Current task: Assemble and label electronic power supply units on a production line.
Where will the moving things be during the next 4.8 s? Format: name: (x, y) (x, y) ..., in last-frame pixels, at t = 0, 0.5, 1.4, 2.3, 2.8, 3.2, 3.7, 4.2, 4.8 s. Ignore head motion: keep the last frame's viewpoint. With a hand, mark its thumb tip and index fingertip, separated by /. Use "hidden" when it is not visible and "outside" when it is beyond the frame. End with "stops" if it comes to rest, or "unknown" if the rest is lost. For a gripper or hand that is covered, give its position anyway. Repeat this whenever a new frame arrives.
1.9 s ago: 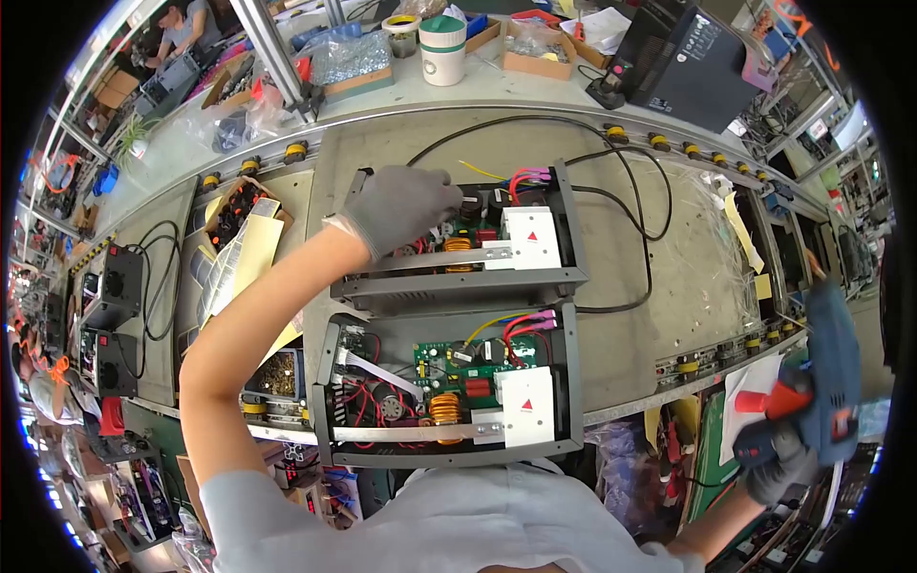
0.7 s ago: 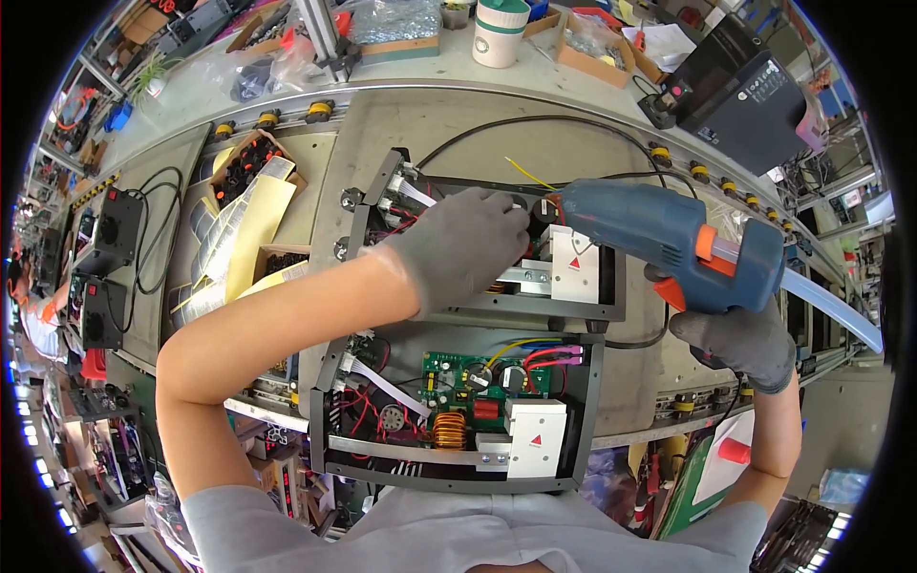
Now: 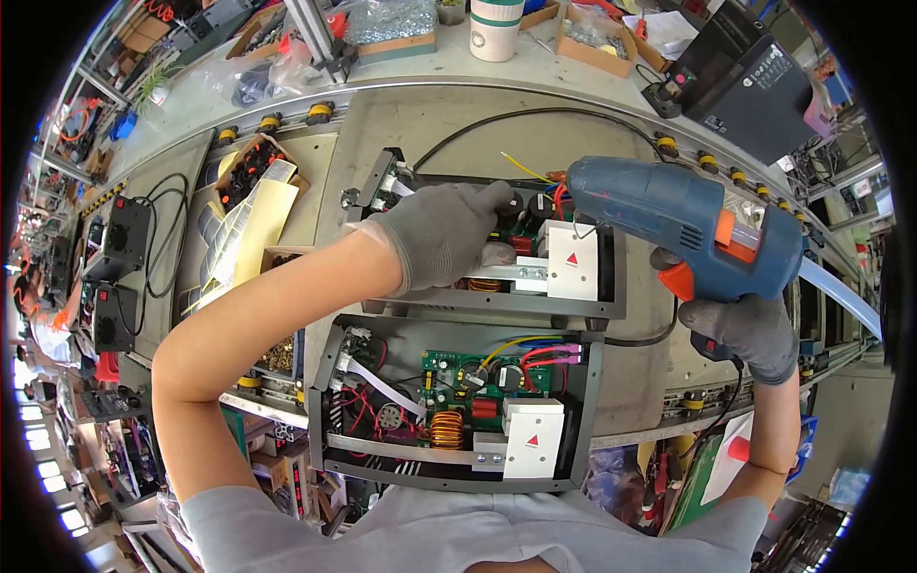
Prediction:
blue hot glue gun: (691, 226) (690, 234) (674, 222) (584, 211) (547, 192) (592, 171) (775, 319) (754, 357) (678, 389)
left hand: (504, 255)/(486, 228) (503, 242)/(489, 239) (505, 238)/(494, 228) (462, 172)/(461, 177) (414, 352)/(412, 331) (440, 389)/(430, 373) (448, 373)/(448, 353) (447, 372)/(432, 361) (440, 392)/(450, 380)
right hand: (685, 323)/(671, 256) (691, 319)/(677, 263) (689, 311)/(667, 252) (634, 280)/(631, 236) (604, 252)/(630, 240) (637, 249)/(625, 208) (750, 420)/(763, 338) (733, 445)/(741, 369) (666, 468)/(670, 403)

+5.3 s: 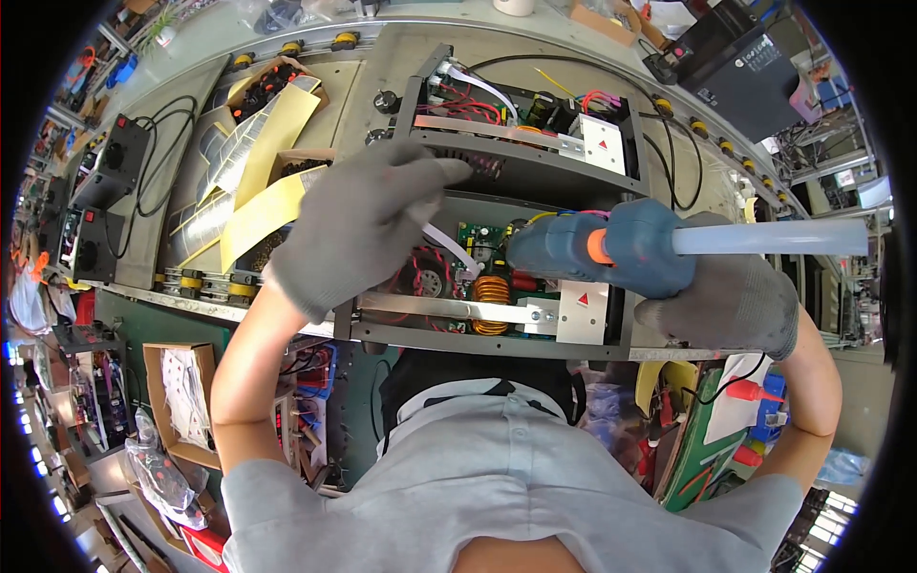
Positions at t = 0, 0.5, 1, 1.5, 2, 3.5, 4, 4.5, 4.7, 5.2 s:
blue hot glue gun: (605, 248) (577, 249) (637, 284) (619, 258) (774, 442) hidden hidden hidden hidden (752, 424)
red pneumatic screwdriver: hidden hidden hidden hidden hidden hidden hidden outside (804, 105) (816, 269)
left hand: (434, 203)/(461, 177) (310, 216)/(319, 187) (302, 219)/(314, 199) (310, 219)/(320, 197) (378, 222)/(372, 185) (288, 239)/(282, 245) (291, 259)/(291, 253) (243, 235)/(259, 229) (249, 222)/(266, 213) (555, 192)/(571, 203)
right hand: (658, 299)/(650, 271) (627, 299)/(614, 249) (744, 327)/(735, 280) (629, 319)/(633, 304) (751, 446)/(751, 455) unknown

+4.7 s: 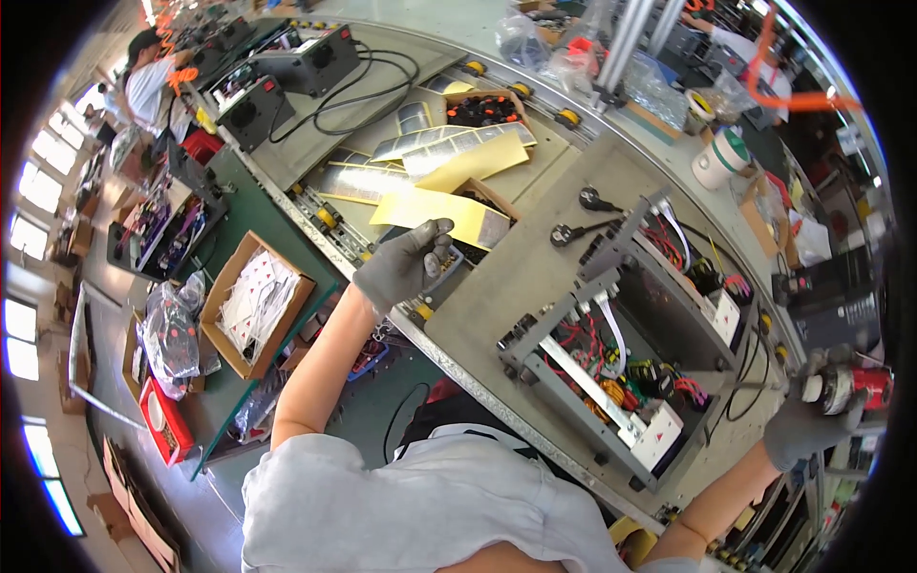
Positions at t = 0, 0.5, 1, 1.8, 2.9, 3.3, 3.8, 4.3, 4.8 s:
red pneumatic screwdriver: (851, 387) (790, 500) (789, 505) (795, 493) (770, 472) (765, 463) (770, 452) (765, 446) (758, 428)
left hand: (430, 224)/(447, 227) (673, 373)/(674, 383) (668, 370)/(663, 387) (704, 398)/(668, 406) (668, 344)/(667, 331) (666, 349)/(663, 338) (659, 338)/(655, 322) (654, 355)/(644, 347) (655, 357)/(649, 342)
right hand: (858, 399)/(852, 349) (808, 532)/(839, 482) (786, 532)/(822, 485) (788, 522)/(828, 475) (780, 486)/(799, 454) (768, 472)/(792, 438) (768, 456)/(793, 418) (756, 428)/(782, 401) (729, 395)/(759, 373)

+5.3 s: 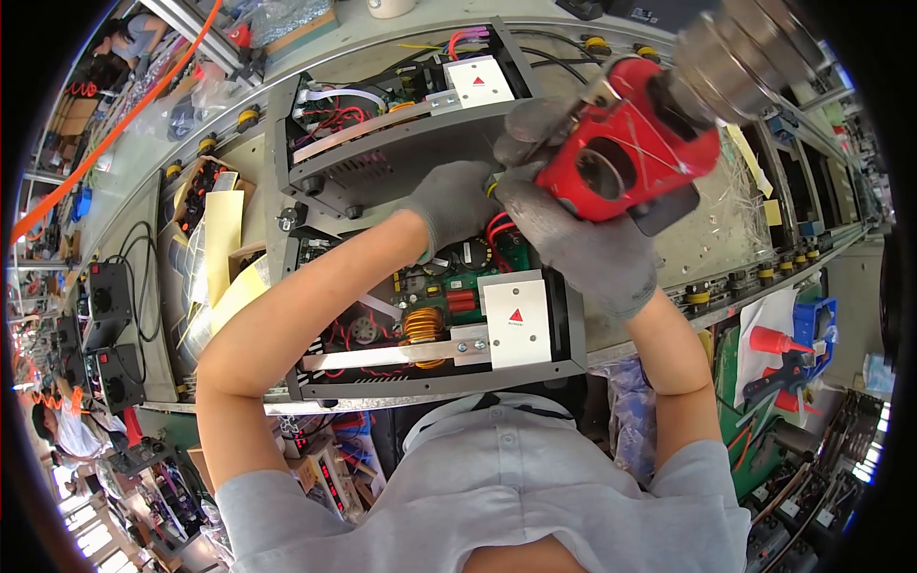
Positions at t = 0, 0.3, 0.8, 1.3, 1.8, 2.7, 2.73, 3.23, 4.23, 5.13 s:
red pneumatic screwdriver: (609, 160) (595, 137) (591, 145) (683, 130) (722, 51) outside outside outside (665, 9) outside
left hand: (501, 200)/(495, 191) (515, 203)/(525, 186) (499, 215)/(509, 207) (487, 200)/(480, 203) (438, 145)/(463, 135) (410, 83)/(428, 119) (411, 83)/(427, 119) (416, 66)/(438, 103) (420, 82)/(421, 78) (478, 99)/(468, 102)
right hand: (505, 201)/(512, 150) (498, 188)/(505, 126) (500, 193)/(504, 139) (702, 135)/(609, 75) (741, 41)/outside outside outside outside outside outside

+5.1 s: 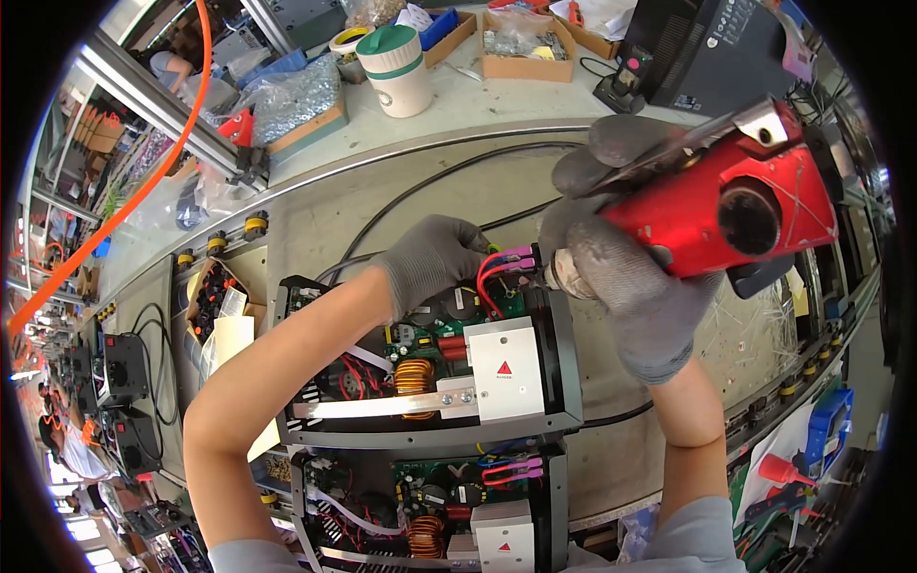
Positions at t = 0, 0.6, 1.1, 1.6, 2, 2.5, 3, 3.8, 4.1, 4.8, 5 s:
red pneumatic screwdriver: (688, 218) (644, 209) (595, 148) (557, 147) (586, 133) (681, 348) (631, 278) (672, 262) (656, 329) (717, 398) (640, 500)
grey power supply unit: (427, 358) (427, 358) (427, 358) (427, 358) (427, 358) (387, 411) (398, 354) (418, 320) (425, 339) (472, 384) (472, 384)
left hand: (500, 268)/(488, 268) (498, 256)/(493, 258) (503, 270)/(490, 278) (506, 257)/(495, 252) (486, 261)/(486, 263) (322, 422)/(306, 349) (330, 362)/(307, 298) (306, 430)/(323, 401) (359, 371)/(335, 328) (272, 416)/(270, 364) (334, 512)/(303, 454)
right hand: (610, 236)/(575, 128) (533, 247)/(546, 151) (504, 212)/(519, 134) (488, 208)/(491, 151) (518, 190)/(515, 134) (655, 390)/(643, 323) (609, 311)/(602, 277) (655, 299)/(636, 230) (636, 360)/(630, 315) (698, 433)/(695, 381) (618, 520)/(628, 490)

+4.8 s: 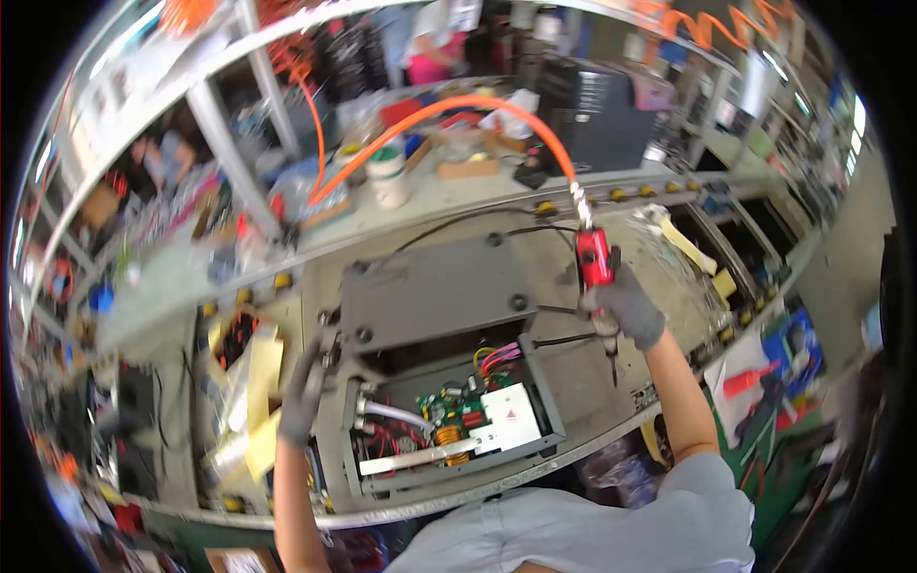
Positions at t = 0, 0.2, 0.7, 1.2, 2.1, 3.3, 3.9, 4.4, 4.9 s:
red pneumatic screwdriver: (598, 279) (601, 393) (584, 378) (629, 372) (610, 369) (637, 343) (707, 313) (738, 307) (741, 286)
grey power supply unit: (451, 415) (453, 422) (473, 432) (505, 385) stops
left hand: (319, 371)/(316, 343) (356, 486)/(327, 437) (323, 440)/(332, 445) (302, 400)/(320, 397) (300, 456)/(299, 454) (285, 403)/(290, 401) (331, 371)/(347, 363) (559, 340)/(573, 370) (587, 308)/(592, 341)
right hand: (594, 298)/(584, 281) (592, 413)/(588, 387) (576, 409)/(568, 387) (620, 389)/(609, 361) (626, 342)/(606, 307) (654, 327)/(636, 288) (739, 299)/(731, 259) (764, 304)/(762, 253) (770, 274)/(758, 224)

